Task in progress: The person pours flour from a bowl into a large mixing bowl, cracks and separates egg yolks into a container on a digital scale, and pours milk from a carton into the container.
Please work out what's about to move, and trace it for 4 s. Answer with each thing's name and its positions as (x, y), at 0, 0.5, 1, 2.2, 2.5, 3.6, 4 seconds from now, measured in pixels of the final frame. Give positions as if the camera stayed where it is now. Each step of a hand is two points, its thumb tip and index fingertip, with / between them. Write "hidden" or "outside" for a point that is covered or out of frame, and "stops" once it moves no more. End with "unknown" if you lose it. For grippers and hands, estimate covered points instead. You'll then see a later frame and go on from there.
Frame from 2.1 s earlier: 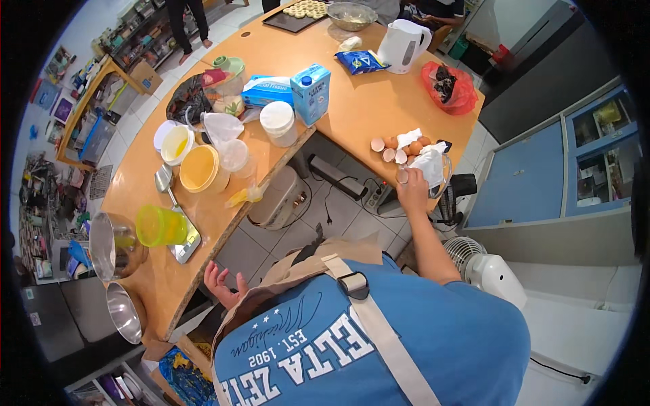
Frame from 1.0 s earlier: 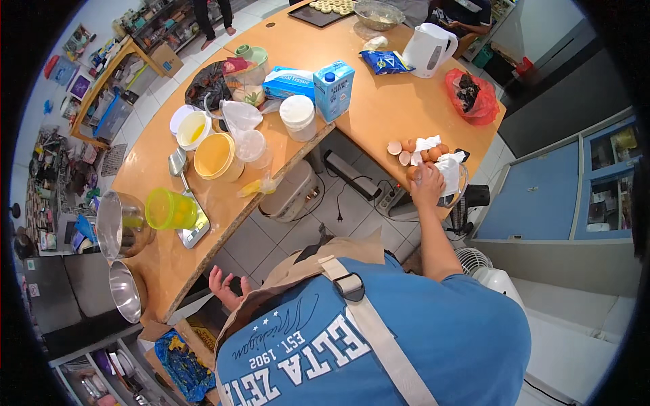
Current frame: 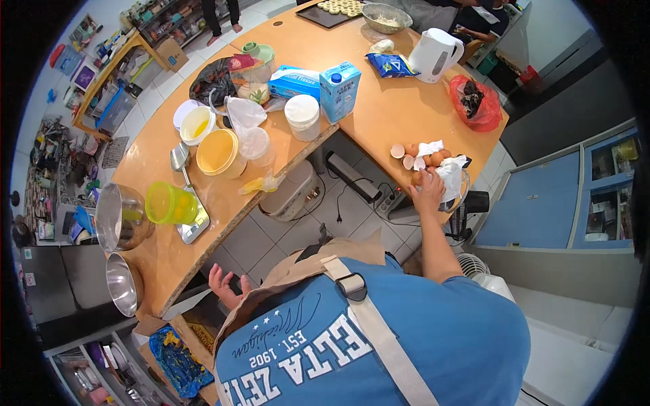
blue milk carton: (339, 92) (339, 92) (339, 92) (339, 92) (347, 85) (141, 212) (133, 223)
small blue screw cap: (336, 77) (336, 77) (336, 77) (336, 77) (345, 78) (114, 225) (105, 229)
left hand: (242, 274)/(217, 268) (247, 269)/(221, 263) (225, 297)/(202, 298) (170, 264)/(150, 259) (177, 252)/(156, 247) (174, 246)/(146, 210) (144, 255)/(135, 211)
right hand: (411, 185)/(422, 167) (353, 186)/(358, 166) (252, 217)/(241, 204) (333, 105)/(365, 104) (333, 86)/(377, 67) (136, 238)/(150, 163) (138, 256)/(136, 195)

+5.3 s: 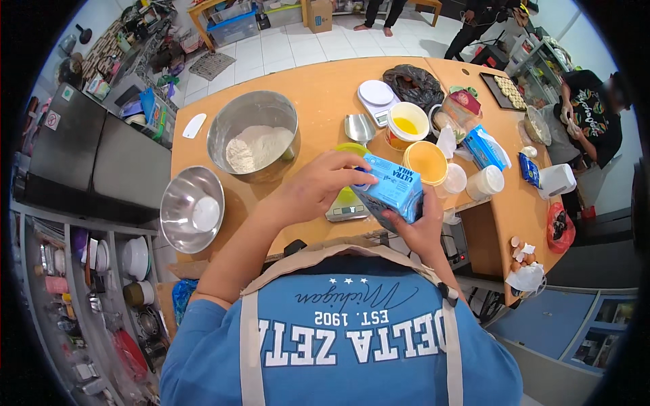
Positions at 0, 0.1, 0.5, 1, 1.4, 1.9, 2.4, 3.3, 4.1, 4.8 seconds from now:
blue milk carton: (389, 191) (390, 192) (396, 191) (403, 194) (399, 187) (400, 182) (401, 178) (403, 186) (401, 188) (401, 182)
small blue screw cap: (361, 177) (362, 177) (312, 146) (256, 197) (252, 206) stops
left hand: (350, 184)/(373, 176) (352, 183)/(370, 172) (321, 154)/(314, 139) (262, 197)/(256, 190) (258, 205)/(252, 199) unknown
right hand: (384, 208)/(410, 180) (384, 208)/(409, 180) (393, 205)/(419, 167) (403, 200)/(419, 160) (399, 195)/(407, 155) (402, 189)/(406, 151) (402, 185)/(417, 148) (405, 192)/(417, 154) (402, 194)/(411, 158) (401, 188)/(415, 151)

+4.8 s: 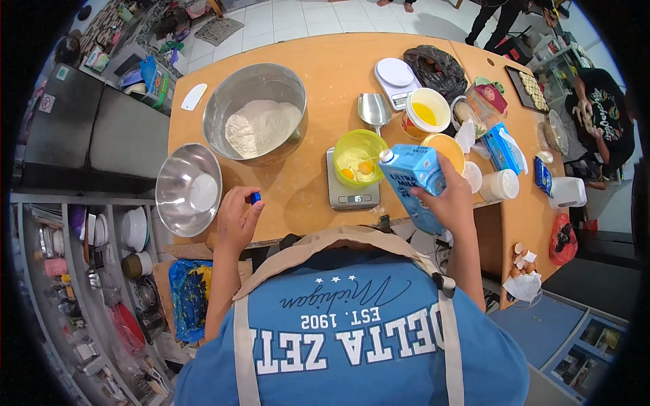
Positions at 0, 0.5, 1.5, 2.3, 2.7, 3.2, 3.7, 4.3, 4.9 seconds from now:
right hand: (415, 189)/(436, 150) (417, 188)/(439, 151) (417, 189)/(437, 152) (414, 196)/(432, 158) (412, 197)/(427, 159) (414, 196)/(430, 161) (412, 190)/(436, 152) (412, 197)/(427, 160) (413, 188)/(434, 153)

